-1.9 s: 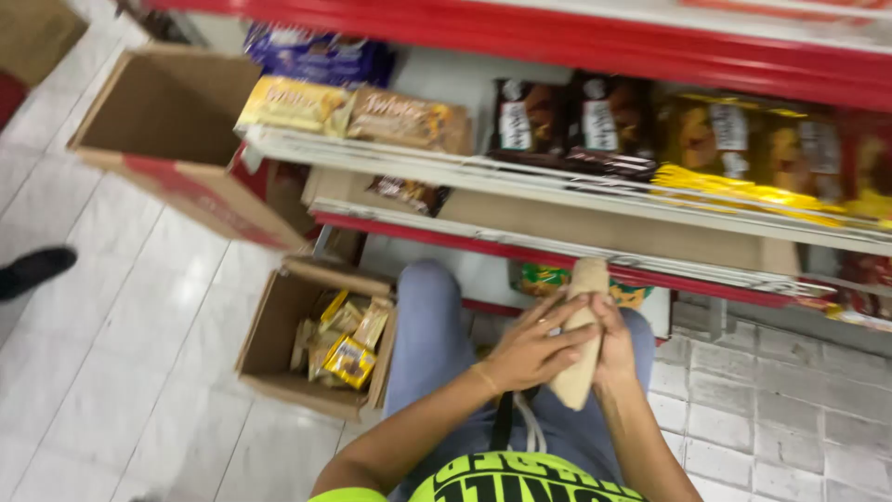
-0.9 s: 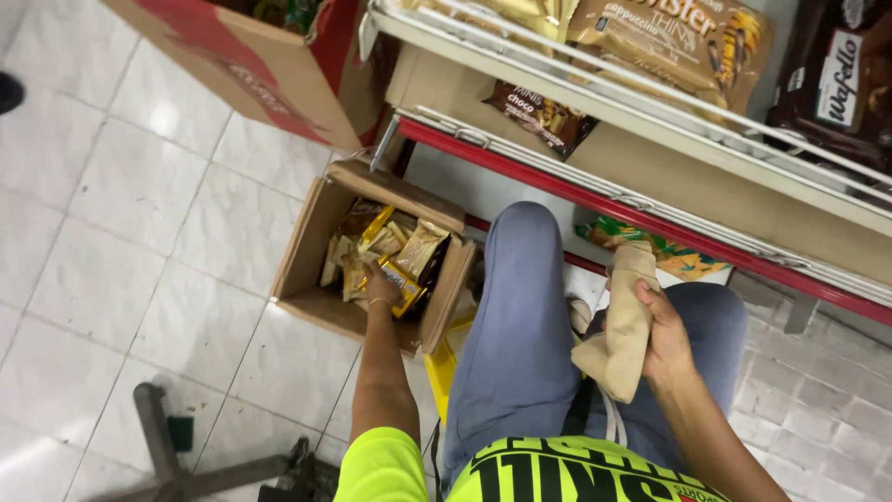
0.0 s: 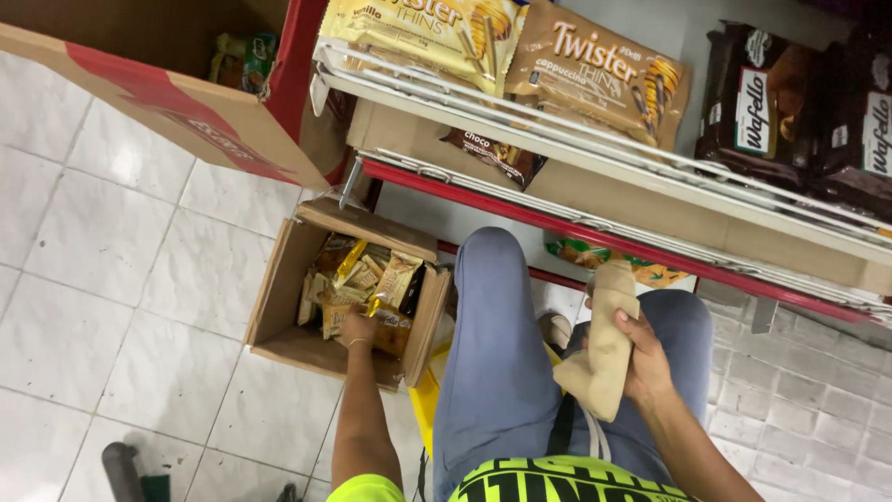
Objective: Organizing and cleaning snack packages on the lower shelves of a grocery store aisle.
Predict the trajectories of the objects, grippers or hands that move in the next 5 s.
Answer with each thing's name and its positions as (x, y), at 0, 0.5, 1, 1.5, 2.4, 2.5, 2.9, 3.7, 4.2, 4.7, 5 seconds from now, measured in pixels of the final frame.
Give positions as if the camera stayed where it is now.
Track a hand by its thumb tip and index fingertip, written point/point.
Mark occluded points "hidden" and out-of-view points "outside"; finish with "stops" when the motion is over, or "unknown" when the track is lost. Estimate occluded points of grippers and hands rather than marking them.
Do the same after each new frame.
folded beige cloth: (604, 342) (625, 347) (553, 324) (667, 311) (615, 361) (637, 340) (695, 335) (644, 396) (700, 411) (810, 422) (876, 352)
yellow Wafello wafer pack: (386, 323) (379, 314) (611, 301) (686, 367) (676, 413) (654, 411) (704, 464) (744, 359) outside outside outside
left hand: (374, 312)/(364, 307) (356, 316)/(367, 307) (515, 307)/(511, 260) (546, 317)/(564, 277) (563, 309)/(614, 283) (561, 310)/(611, 288) (602, 350)/(636, 310) (640, 311)/(607, 252) (779, 379)/(769, 284) (872, 302)/(891, 218) outside
right hand: (619, 314)/(605, 291) (650, 314)/(621, 297) (540, 357)/(552, 315) (645, 298)/(671, 268) (603, 408)/(606, 362) (612, 382)/(625, 339) (669, 327)/(693, 293) (639, 369)/(649, 342) (738, 369)/(735, 341) (851, 420)/(839, 372) outside

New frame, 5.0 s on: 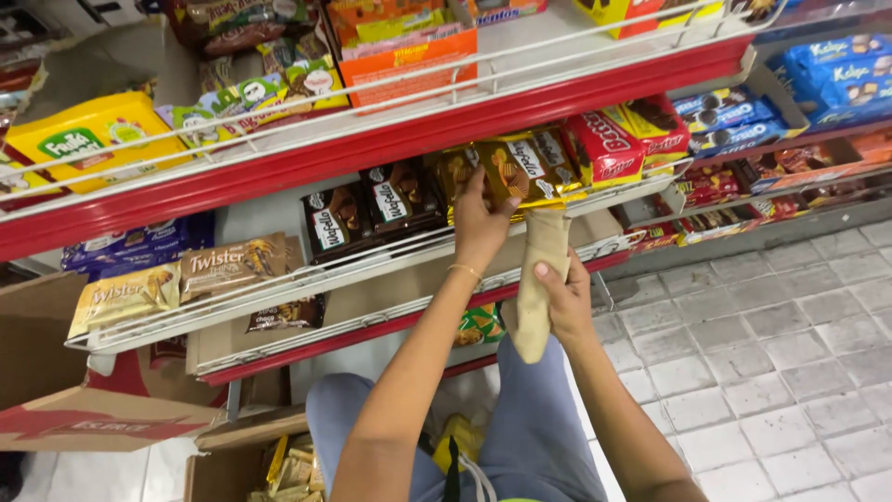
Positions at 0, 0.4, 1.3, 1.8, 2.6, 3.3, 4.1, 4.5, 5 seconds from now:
folded beige cloth: (541, 283) (541, 265) (516, 325) (446, 344) (445, 417) (421, 416) (401, 422) (389, 426) (393, 405)
yellow Wafello wafer pack: (527, 170) (528, 166) (497, 190) stops
left hand: (518, 200)/(485, 165) (520, 198)/(504, 171) (428, 324)/(426, 319) (334, 430)/(331, 428) unknown
right hand: (539, 267)/(541, 245) (540, 245)/(541, 226) (515, 297)/(514, 279) (445, 320)/(438, 305) (449, 451)/(458, 409) (411, 424)/(403, 397) (413, 447)/(396, 426) (399, 452)/(383, 426) (399, 430)/(388, 403)

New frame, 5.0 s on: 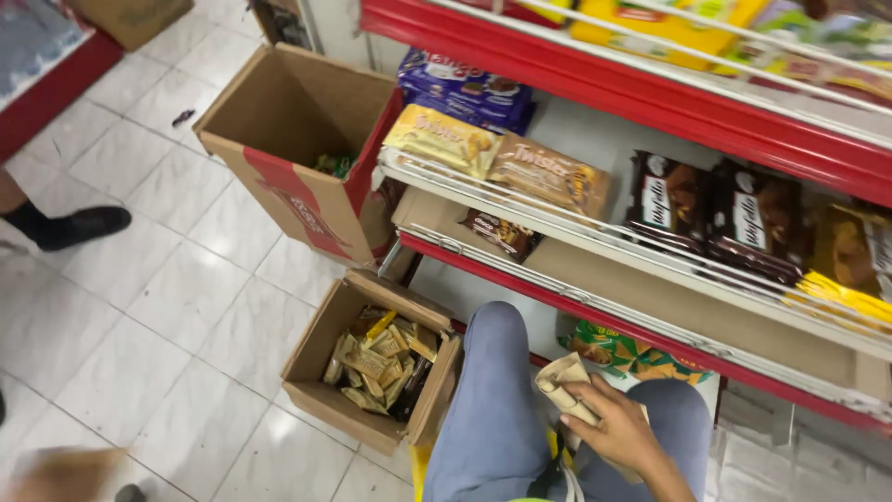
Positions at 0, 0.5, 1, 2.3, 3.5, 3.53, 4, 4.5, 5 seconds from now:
folded beige cloth: (571, 393) (639, 421) outside (797, 429) (782, 414) (785, 415) (690, 434) (768, 460) (752, 489)
small cream Twister snack pack: (77, 467) (439, 347) (534, 372) (740, 386) (730, 388) (731, 388) (764, 324) (819, 402) (813, 356)
left hand: (188, 462)/(179, 443) (425, 352)/(422, 333) (513, 359)/(514, 335) (701, 381)/(699, 359) (728, 378)/(746, 362) (729, 383)/(749, 364) (726, 318)/(740, 298) (781, 364)/(799, 339) (798, 346)/(774, 271)
right hand: (565, 420)/(565, 385) (627, 445)/(637, 409) outside (759, 445)/(797, 431) (743, 402)/(782, 388) (754, 398)/(795, 385) (679, 464)/(696, 433) (758, 439)/(778, 420) outside/(738, 461)

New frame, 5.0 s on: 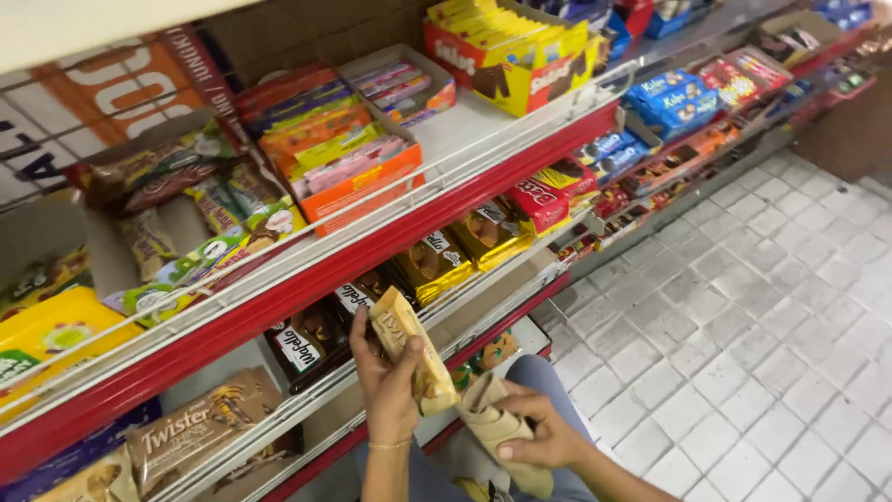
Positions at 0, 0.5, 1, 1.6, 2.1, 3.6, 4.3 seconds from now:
folded beige cloth: (502, 430) (522, 398) (526, 393) (490, 422) (489, 427) (462, 450) (441, 464)
small cream Twister snack pack: (413, 351) (437, 264) (452, 305) (312, 442) (309, 406) (302, 411) (302, 411)
left hand: (420, 336)/(375, 306) (436, 259)/(401, 225) (450, 311)/(421, 271) (335, 444)/(326, 427) (299, 390)/(299, 390) outside outside
right hand: (503, 455)/(485, 421) (519, 388)/(508, 359) (526, 381)/(526, 340) (471, 407)/(466, 376) (471, 408)/(470, 381) (442, 443)/(436, 404) (424, 467)/(411, 417)

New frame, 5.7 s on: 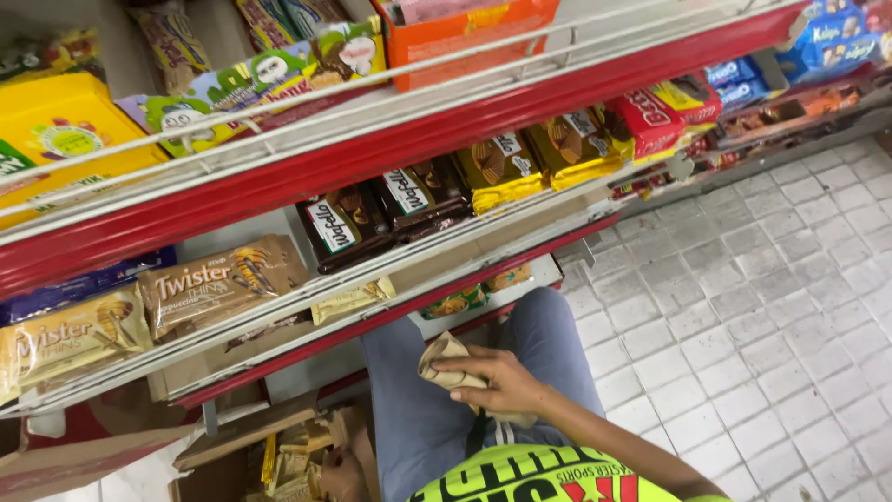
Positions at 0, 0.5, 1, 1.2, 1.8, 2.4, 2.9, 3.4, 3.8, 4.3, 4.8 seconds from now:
folded beige cloth: (467, 374) (466, 380) (438, 385) (454, 377) (467, 380) (479, 363) (501, 344) (497, 343) (501, 337) (493, 344) (486, 346)
left hand: (343, 442)/(342, 450) (344, 437)/(341, 446) (290, 444)/(285, 450) (331, 434)/(329, 441) (345, 464)/(335, 472) (336, 448)/(324, 463) (332, 436)/(336, 438) (336, 430)/(342, 432) (331, 429)/(318, 440) (343, 427)/(340, 433) (342, 434)/(338, 439)
right hand: (454, 398)/(437, 367) (457, 401)/(440, 365) (439, 416)/(418, 382) (452, 410)/(431, 376) (462, 409)/(443, 377) (467, 384)/(452, 349) (511, 308)/(470, 315) (493, 318)/(477, 298) (498, 310)/(478, 305) (483, 330)/(468, 300) (475, 337)/(462, 304)

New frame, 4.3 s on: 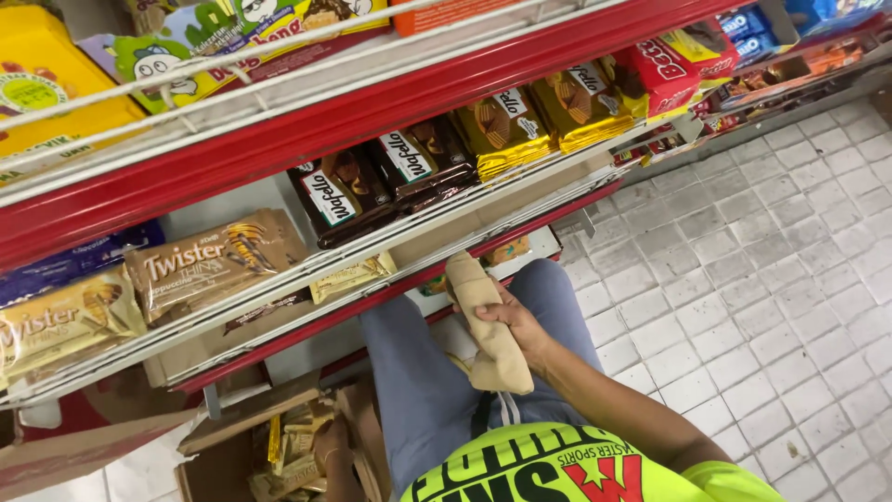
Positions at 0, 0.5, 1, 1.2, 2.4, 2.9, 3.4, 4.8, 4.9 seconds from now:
folded beige cloth: (489, 325) (482, 328) (478, 327) (476, 327) (481, 338) (481, 339) (492, 339) (492, 290) (455, 316)
left hand: (338, 409)/(335, 415) (337, 417)/(333, 422) (349, 429)/(353, 434) (345, 432)/(344, 430) (369, 396)/(347, 400) (367, 403)/(333, 405) (352, 409)/(348, 407) (263, 355)/(244, 342) (304, 366)/(295, 360)
right hand: (479, 311)/(463, 280) (471, 319)/(456, 284) (465, 308)/(453, 287) (461, 309)/(448, 289) (464, 318)/(452, 302) (466, 320)/(456, 304) (478, 318)/(469, 301) (493, 317)/(494, 268) (461, 333)/(454, 285)

